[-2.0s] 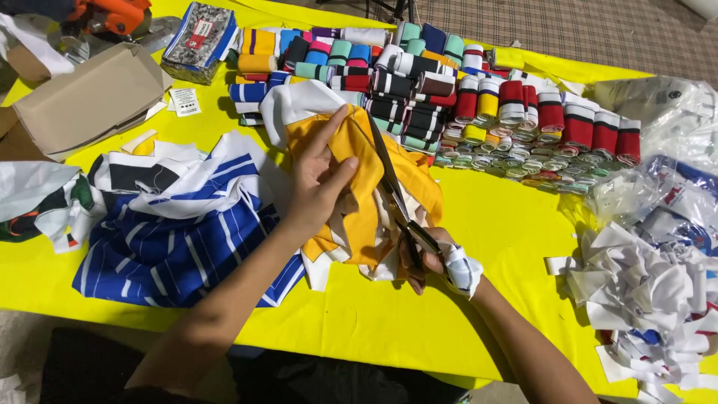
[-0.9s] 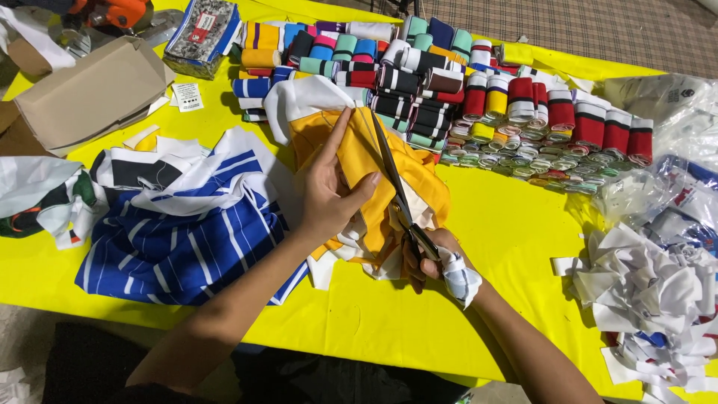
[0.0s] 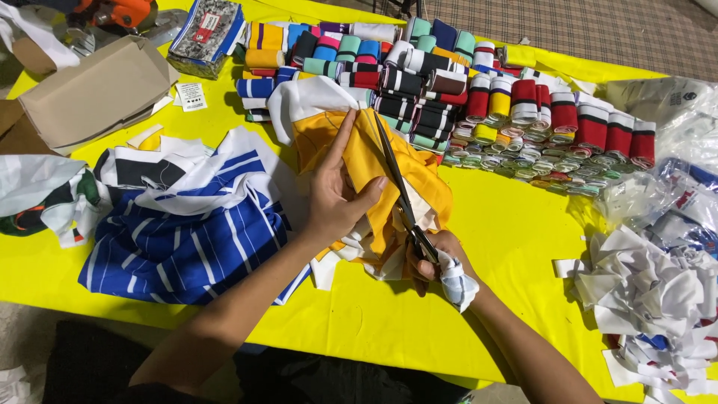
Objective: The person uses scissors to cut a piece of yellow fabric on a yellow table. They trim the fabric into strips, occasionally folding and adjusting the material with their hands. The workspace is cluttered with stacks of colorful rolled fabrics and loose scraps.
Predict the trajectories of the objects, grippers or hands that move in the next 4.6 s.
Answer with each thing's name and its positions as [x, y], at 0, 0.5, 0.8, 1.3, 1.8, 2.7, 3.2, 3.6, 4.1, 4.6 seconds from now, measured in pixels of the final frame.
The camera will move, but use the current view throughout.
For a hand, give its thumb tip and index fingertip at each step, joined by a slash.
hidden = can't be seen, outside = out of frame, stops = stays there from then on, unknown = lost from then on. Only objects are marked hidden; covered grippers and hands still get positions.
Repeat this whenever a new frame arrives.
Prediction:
left hand: [383, 180]/[347, 110] [388, 186]/[350, 111] [387, 187]/[350, 110] [390, 196]/[352, 112] [364, 166]/[347, 116] [378, 180]/[348, 110] [378, 179]/[348, 109] [381, 187]/[350, 113] [380, 195]/[348, 111] [370, 174]/[348, 111]
right hand: [410, 265]/[414, 274] [406, 258]/[411, 269] [406, 260]/[410, 268] [405, 260]/[407, 261] [406, 264]/[408, 264] [411, 270]/[415, 275] [410, 271]/[412, 274] [412, 271]/[412, 272] [413, 267]/[410, 265] [411, 266]/[409, 266]

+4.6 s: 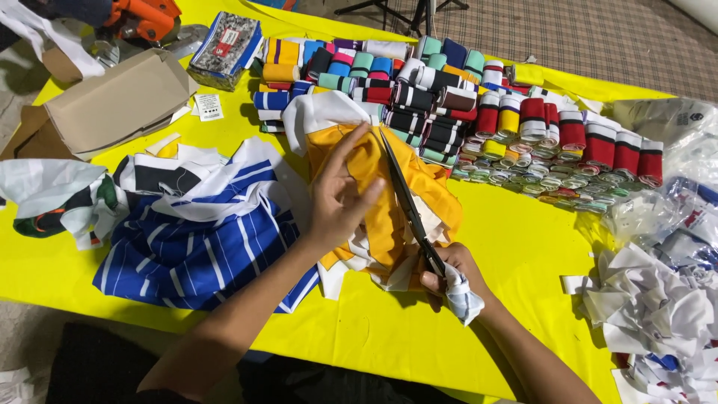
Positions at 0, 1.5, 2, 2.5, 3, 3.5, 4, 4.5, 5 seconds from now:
left hand: [383, 184]/[363, 123] [378, 168]/[367, 128] [386, 162]/[367, 117] [383, 164]/[365, 115] [387, 179]/[371, 113] [384, 180]/[367, 107] [385, 185]/[367, 108] [387, 186]/[366, 107] [389, 191]/[367, 110]
right hand: [418, 276]/[417, 276] [421, 283]/[415, 291] [409, 258]/[425, 283] [406, 275]/[409, 285] [419, 278]/[413, 282] [419, 281]/[416, 284] stops

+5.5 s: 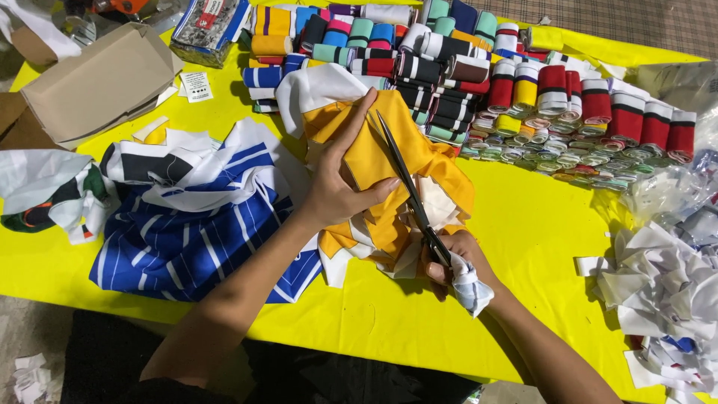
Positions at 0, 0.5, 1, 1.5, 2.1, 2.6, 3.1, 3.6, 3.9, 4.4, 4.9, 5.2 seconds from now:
left hand: [391, 179]/[366, 88] [392, 181]/[367, 89] [390, 179]/[368, 88] [371, 147]/[351, 88] [381, 169]/[367, 91] [382, 172]/[366, 91] [384, 174]/[366, 92] [386, 172]/[368, 89] [387, 172]/[369, 88] [386, 177]/[365, 88] [386, 179]/[361, 85] [378, 160]/[353, 90]
right hand: [418, 266]/[423, 270] [419, 269]/[422, 276] [423, 269]/[426, 272] [423, 272]/[429, 276] [430, 274]/[437, 279] [424, 272]/[428, 276] [420, 271]/[424, 273] [419, 269]/[423, 270] [419, 268]/[423, 269] [419, 271]/[424, 277] [420, 269]/[424, 274] [419, 267]/[423, 271]

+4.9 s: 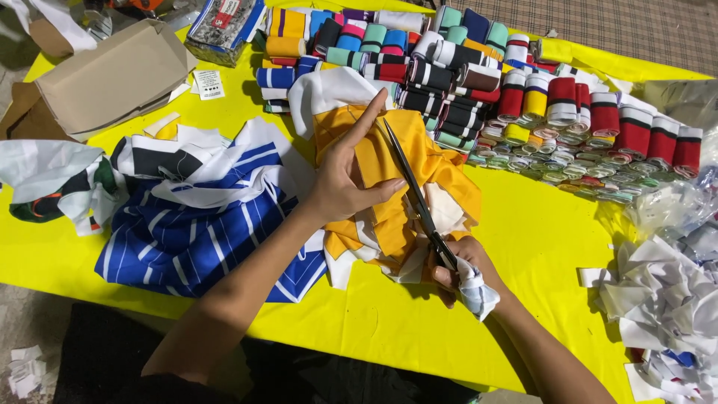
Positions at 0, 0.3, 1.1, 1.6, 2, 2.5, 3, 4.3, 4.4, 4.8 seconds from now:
left hand: [397, 180]/[377, 87] [390, 162]/[369, 92] [395, 172]/[381, 98] [394, 175]/[384, 99] [396, 176]/[384, 96] [381, 136]/[367, 85] [393, 157]/[373, 92] [397, 166]/[375, 92] [396, 166]/[375, 90] [400, 176]/[376, 88]
right hand: [426, 272]/[429, 277] [425, 269]/[428, 273] [425, 268]/[427, 270] [424, 267]/[425, 268] [426, 263]/[427, 263] [426, 264]/[426, 262] [425, 265]/[425, 262] [426, 262]/[426, 256] stops

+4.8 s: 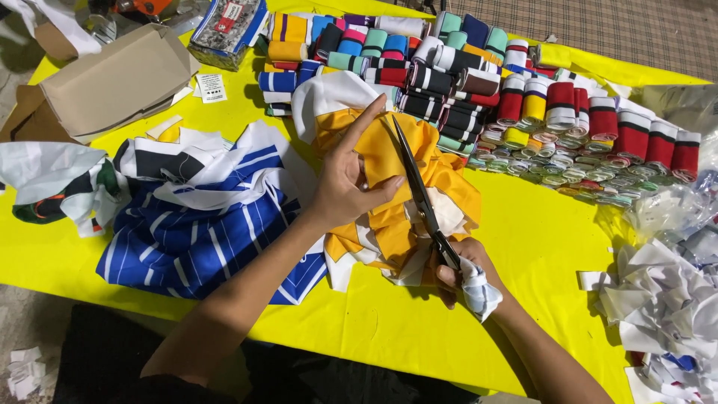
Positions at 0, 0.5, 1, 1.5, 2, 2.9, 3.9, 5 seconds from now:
left hand: [402, 181]/[379, 94] [385, 151]/[367, 96] [389, 160]/[368, 96] [398, 175]/[375, 97] [401, 176]/[375, 95] [381, 151]/[360, 91] [397, 170]/[372, 99] [396, 166]/[364, 92]
right hand: [428, 267]/[428, 260] [429, 268]/[428, 260] [429, 271]/[428, 264] [428, 269]/[428, 265] [428, 269]/[428, 268] [427, 270]/[429, 276] [420, 268]/[426, 278] [423, 268]/[427, 270]

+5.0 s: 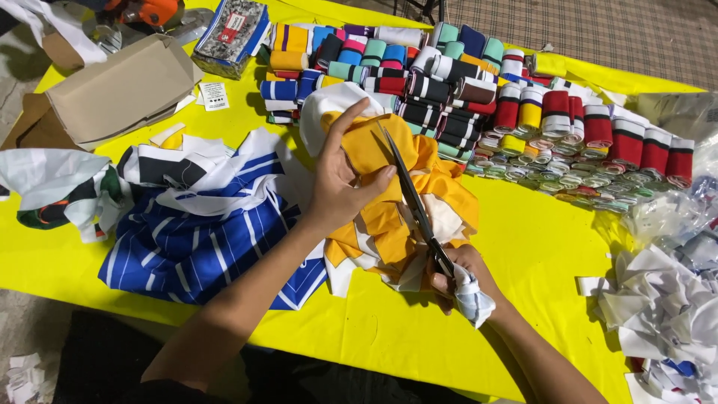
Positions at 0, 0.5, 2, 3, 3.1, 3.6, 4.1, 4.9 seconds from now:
left hand: [394, 174]/[363, 102] [397, 176]/[369, 104] [394, 173]/[367, 106] [395, 177]/[369, 106] [395, 176]/[369, 107] [385, 164]/[353, 99] [394, 179]/[373, 106] [399, 188]/[377, 105]

